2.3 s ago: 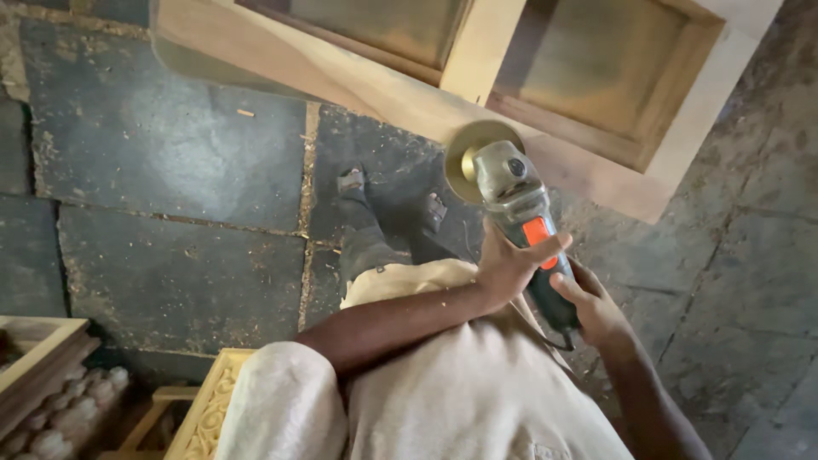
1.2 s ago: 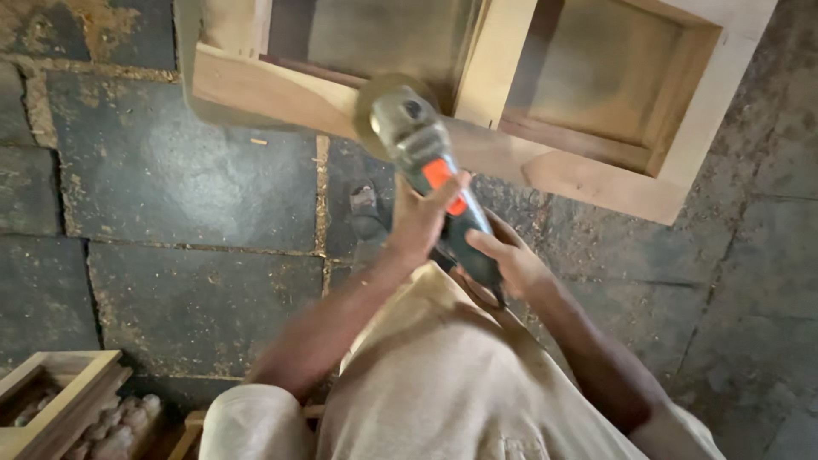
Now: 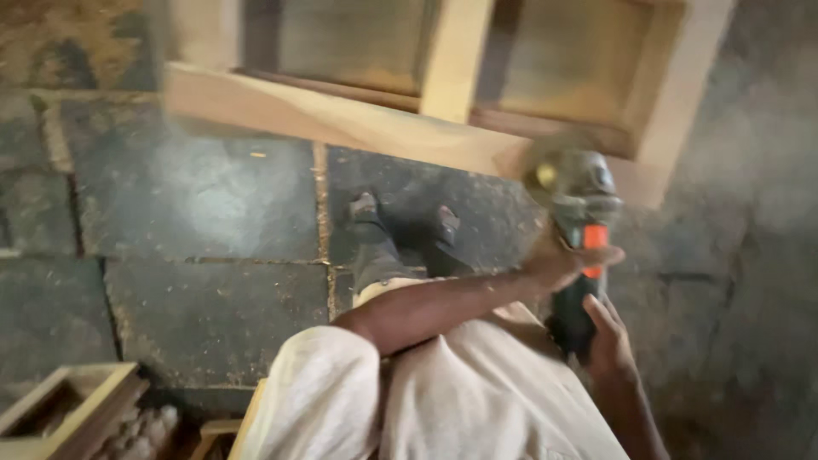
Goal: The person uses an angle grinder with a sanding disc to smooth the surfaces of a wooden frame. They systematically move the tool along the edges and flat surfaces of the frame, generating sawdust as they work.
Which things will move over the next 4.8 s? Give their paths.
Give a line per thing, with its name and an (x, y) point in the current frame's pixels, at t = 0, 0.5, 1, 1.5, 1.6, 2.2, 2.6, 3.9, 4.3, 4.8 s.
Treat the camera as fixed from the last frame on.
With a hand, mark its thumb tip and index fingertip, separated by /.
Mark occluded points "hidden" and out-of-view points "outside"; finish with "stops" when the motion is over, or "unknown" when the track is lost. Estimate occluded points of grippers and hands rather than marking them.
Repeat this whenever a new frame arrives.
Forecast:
angle grinder with sanding disc: (583, 233) (419, 155) (453, 206) (547, 252) (564, 252) (612, 238) (575, 198) (601, 241) (589, 231) (563, 205)
left hand: (616, 254)/(604, 222) (442, 159)/(419, 133) (478, 214)/(453, 184) (586, 277)/(573, 254) (601, 277)/(588, 252) (632, 260)/(621, 249) (586, 217)/(577, 199) (628, 262)/(616, 253) (611, 250)/(599, 230) (587, 224)/(570, 203)
right hand: (594, 301)/(575, 287) (459, 216)/(455, 197) (484, 267)/(487, 240) (553, 320)/(547, 293) (562, 317)/(553, 289) (581, 284)/(569, 269) (550, 252)/(533, 238) (569, 291)/(554, 275) (566, 281)/(551, 260) (546, 261)/(531, 240)

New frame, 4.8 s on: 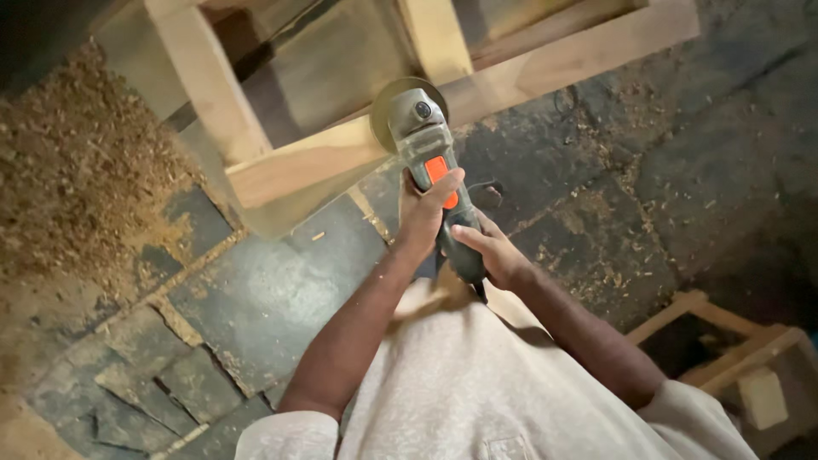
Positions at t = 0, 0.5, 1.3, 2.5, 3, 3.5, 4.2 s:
angle grinder with sanding disc: (433, 169) (365, 195) (572, 190) (404, 78) (406, 147) (432, 221) (447, 206)
left hand: (457, 174)/(439, 161) (385, 194)/(372, 182) (605, 207)/(581, 173) (419, 77)/(415, 70) (416, 150)/(404, 130) (441, 235)/(428, 206) (463, 225)/(446, 194)
right hand: (458, 228)/(445, 211) (408, 243)/(405, 219) (587, 254)/(568, 236) (447, 144)/(439, 145) (445, 204)/(437, 190) (468, 272)/(463, 250) (483, 268)/(474, 245)

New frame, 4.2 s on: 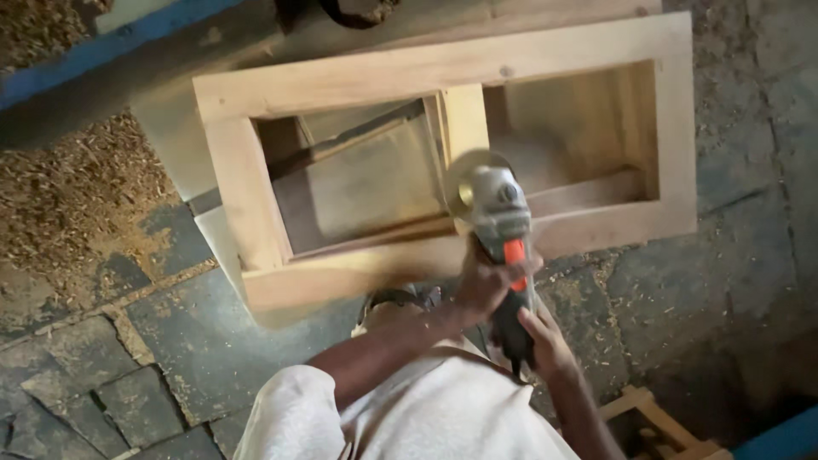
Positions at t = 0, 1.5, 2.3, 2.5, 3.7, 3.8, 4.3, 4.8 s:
angle grinder with sanding disc: (505, 248) (473, 226) (509, 330) (528, 336) (511, 204) (511, 216) (503, 285) (526, 367)
left hand: (533, 264)/(512, 235) (494, 233)/(467, 203) (533, 361)/(512, 316) (555, 371)/(543, 334) (541, 210)/(512, 186) (541, 225)/(510, 202) (528, 304)/(504, 266) (555, 400)/(525, 345)
right hand: (526, 312)/(511, 291) (486, 296)/(476, 279) (508, 400)/(496, 376) (521, 406)/(508, 379) (525, 275)/(509, 254) (525, 288)/(509, 266) (516, 355)/(504, 330) (526, 439)/(508, 407)

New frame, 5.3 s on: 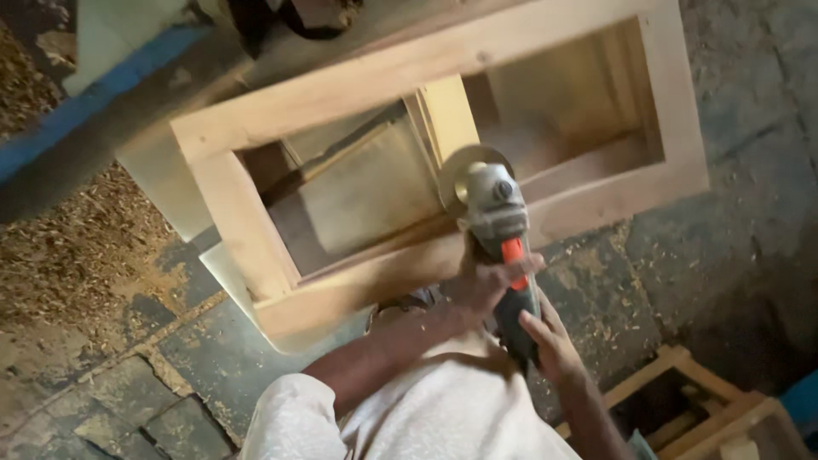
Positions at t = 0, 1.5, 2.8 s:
angle grinder with sanding disc: (504, 245) (501, 272) (650, 275)
left hand: (536, 261)/(512, 226) (534, 289)/(505, 256) (682, 301)/(646, 259)
right hand: (526, 315)/(516, 283) (526, 339)/(516, 302) (630, 333)/(608, 302)

